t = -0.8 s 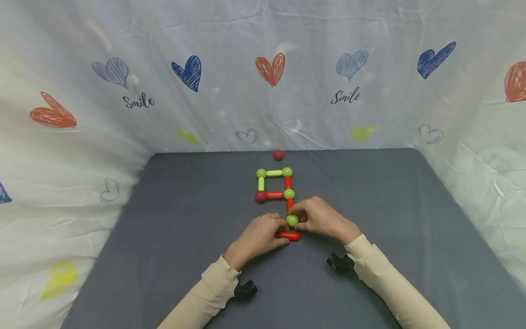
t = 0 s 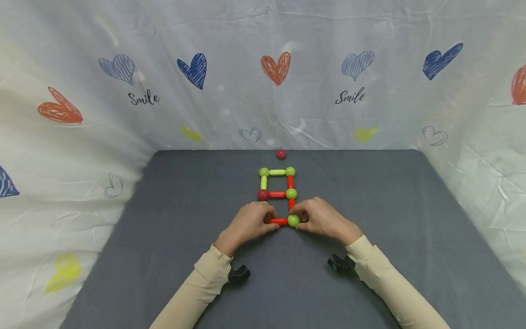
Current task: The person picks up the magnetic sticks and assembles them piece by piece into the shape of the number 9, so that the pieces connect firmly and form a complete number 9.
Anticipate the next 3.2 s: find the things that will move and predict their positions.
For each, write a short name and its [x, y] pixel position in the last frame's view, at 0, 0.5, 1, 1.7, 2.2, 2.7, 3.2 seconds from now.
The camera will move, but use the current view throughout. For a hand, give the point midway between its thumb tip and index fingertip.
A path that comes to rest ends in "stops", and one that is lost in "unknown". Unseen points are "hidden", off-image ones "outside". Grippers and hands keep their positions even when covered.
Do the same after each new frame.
red magnetic ball: [281, 154] [281, 154] [281, 154] [283, 153] [276, 151] [256, 198] [261, 223]
left hand: [276, 225] [275, 223] [276, 222] [282, 154] [276, 153] [256, 200] [262, 224]

